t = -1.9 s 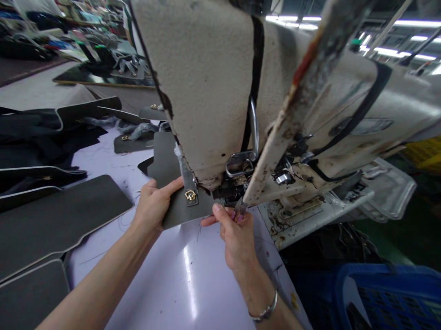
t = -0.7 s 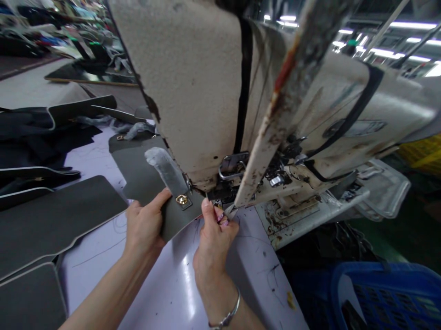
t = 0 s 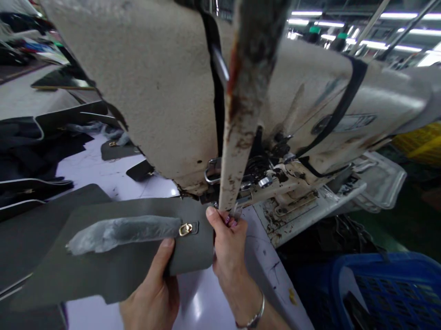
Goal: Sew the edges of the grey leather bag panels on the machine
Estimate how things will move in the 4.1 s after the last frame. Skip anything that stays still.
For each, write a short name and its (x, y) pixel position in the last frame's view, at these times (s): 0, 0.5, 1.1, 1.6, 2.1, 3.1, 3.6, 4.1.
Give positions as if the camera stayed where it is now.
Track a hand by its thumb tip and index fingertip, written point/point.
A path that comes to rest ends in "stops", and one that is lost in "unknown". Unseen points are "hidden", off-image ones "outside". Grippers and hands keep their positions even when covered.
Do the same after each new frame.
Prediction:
grey leather panel with wrapped handle: (124, 249) (140, 262) (168, 250) (168, 250) (168, 250) (179, 249) stops
grey leather panel with wrapped handle: hidden (147, 209) (153, 198) (158, 191) (156, 195) (143, 143) stops
pink thread snips: (231, 220) (239, 221) (246, 218) (182, 226) (187, 211) (232, 224) (240, 222) (243, 221)
right hand: (210, 208)/(213, 222) (216, 218)/(215, 234) (226, 213)/(228, 226) (192, 202)/(164, 213) (192, 196)/(181, 202) (213, 226)/(214, 232) (220, 224)/(224, 230) (221, 228)/(220, 226)

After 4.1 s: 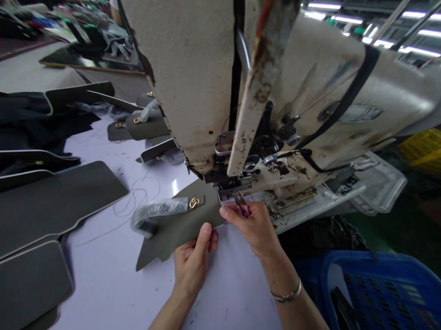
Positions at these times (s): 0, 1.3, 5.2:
grey leather panel with wrapped handle: (181, 225) (183, 223) (155, 232)
pink thread snips: (242, 206) (238, 220) (222, 202)
left hand: (209, 226)/(210, 242) (214, 223)/(219, 240) (205, 180)/(198, 193)
right hand: (220, 210)/(219, 210) (219, 221)/(219, 239) (207, 188)/(202, 203)

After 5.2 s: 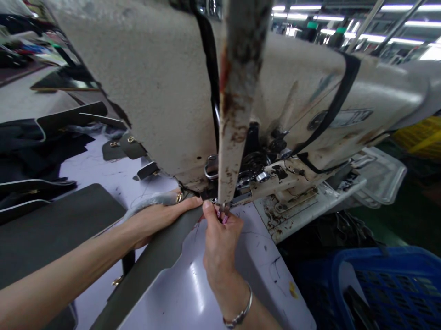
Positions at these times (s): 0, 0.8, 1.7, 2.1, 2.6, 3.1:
grey leather panel with wrapped handle: (157, 255) (224, 256) (220, 265) (227, 265) (218, 254) (225, 262)
pink thread snips: (223, 214) (240, 208) (241, 209) (240, 215) (248, 223) (251, 221)
left hand: (203, 194)/(198, 207) (209, 204)/(205, 200) (155, 278)/(148, 258) (216, 232)/(217, 234) (215, 228)/(208, 231) (213, 225)/(211, 226)
right hand: (207, 202)/(203, 217) (215, 216)/(219, 222) (215, 218)/(220, 224) (217, 216)/(219, 227) (226, 236)/(224, 229) (227, 228)/(232, 240)

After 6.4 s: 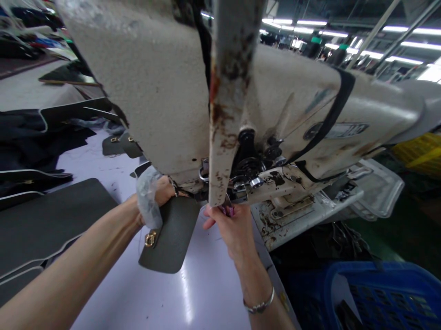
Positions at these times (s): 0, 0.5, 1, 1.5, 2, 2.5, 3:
grey leather panel with wrapped handle: hidden hidden (181, 229) (192, 224) (192, 222) (192, 222) (196, 222)
pink thread snips: (228, 208) (227, 209) (222, 214) (228, 211) (228, 211) (226, 212) (239, 201)
right hand: (208, 207)/(204, 221) (208, 207)/(204, 219) (202, 213)/(207, 225) (207, 214)/(210, 220) (207, 212)/(212, 221) (207, 213)/(218, 227) (219, 211)/(232, 220)

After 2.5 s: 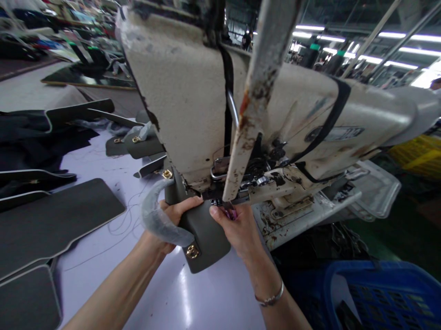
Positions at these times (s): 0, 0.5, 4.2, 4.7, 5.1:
grey leather panel with wrapped handle: (196, 220) (200, 220) (182, 196) (187, 202) (181, 194)
pink thread snips: (229, 211) (241, 200) (224, 222) (222, 220) (217, 221)
left hand: (205, 198)/(200, 195) (211, 206)/(203, 200) unknown
right hand: (211, 212)/(221, 226) (222, 210)/(235, 219) (207, 210)/(201, 229) (206, 205)/(200, 221) (202, 207)/(195, 223)

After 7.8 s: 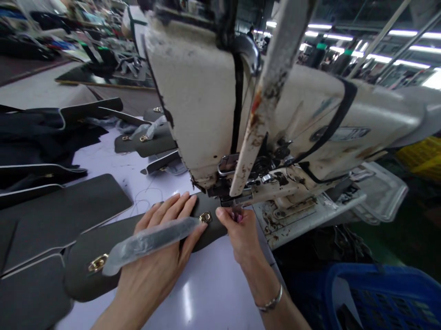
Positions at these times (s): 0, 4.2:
grey leather panel with wrapped handle: (145, 246) (214, 261)
left hand: (201, 230)/(194, 199) (212, 208)/(217, 212)
right hand: (218, 210)/(223, 225) (213, 207)/(217, 214)

